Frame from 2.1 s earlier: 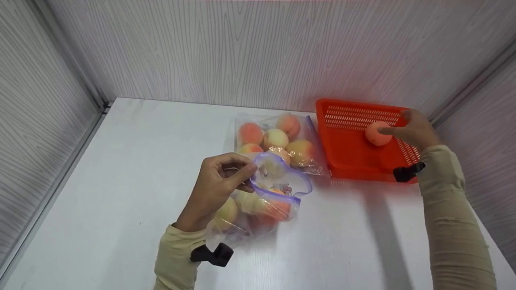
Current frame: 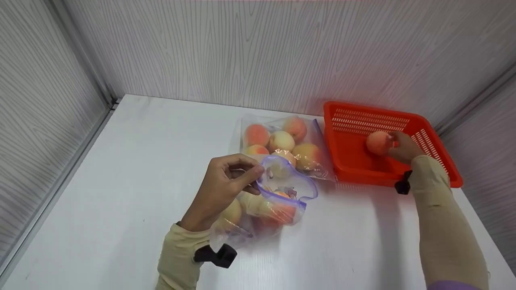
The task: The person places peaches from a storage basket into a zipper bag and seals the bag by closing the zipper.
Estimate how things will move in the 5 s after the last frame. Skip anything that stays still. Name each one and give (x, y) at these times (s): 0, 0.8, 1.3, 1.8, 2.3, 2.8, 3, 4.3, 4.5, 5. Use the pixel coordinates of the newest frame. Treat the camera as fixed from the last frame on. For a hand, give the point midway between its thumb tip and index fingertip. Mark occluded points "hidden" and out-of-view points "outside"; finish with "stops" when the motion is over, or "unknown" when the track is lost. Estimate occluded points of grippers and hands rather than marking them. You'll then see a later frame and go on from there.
pink and yellow peach: (378, 143) (366, 152) (363, 155) (377, 135) (370, 133) (341, 150) (337, 153) (278, 175) stops
right hand: (381, 140) (364, 140) (361, 150) (370, 129) (368, 127) (340, 145) (336, 148) (312, 168) (311, 167) (288, 202)

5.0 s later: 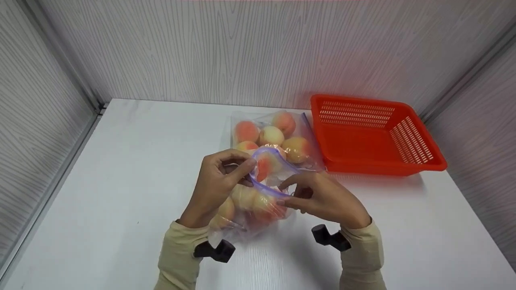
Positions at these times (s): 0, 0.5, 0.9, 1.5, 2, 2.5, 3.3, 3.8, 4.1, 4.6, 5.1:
clear zipper bag of peaches with purple seal: (256, 197) (255, 195) (256, 193) (269, 186) (271, 181) (275, 183) (277, 179) (282, 181) (280, 180) (268, 183) (262, 186)
left hand: (253, 159) (249, 153) (241, 148) (244, 156) (212, 132) (226, 143) (214, 139) (217, 140) (215, 139) (225, 139) (228, 142)
right hand: (276, 194) (280, 192) (284, 169) (305, 148) (314, 148) (319, 147) (348, 135) (359, 132) (354, 134) (289, 120) (231, 141)

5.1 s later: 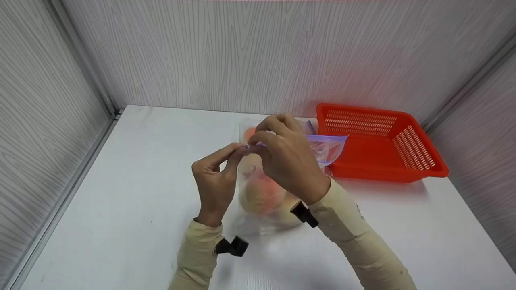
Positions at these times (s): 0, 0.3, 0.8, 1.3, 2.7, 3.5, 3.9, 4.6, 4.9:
left hand: (243, 143) (245, 144) (243, 143) (240, 142) (224, 139) (219, 138) (217, 137) (222, 138) unknown
right hand: (246, 142) (250, 141) (255, 141) (264, 140) (320, 143) (342, 147) (350, 147) (319, 159) unknown

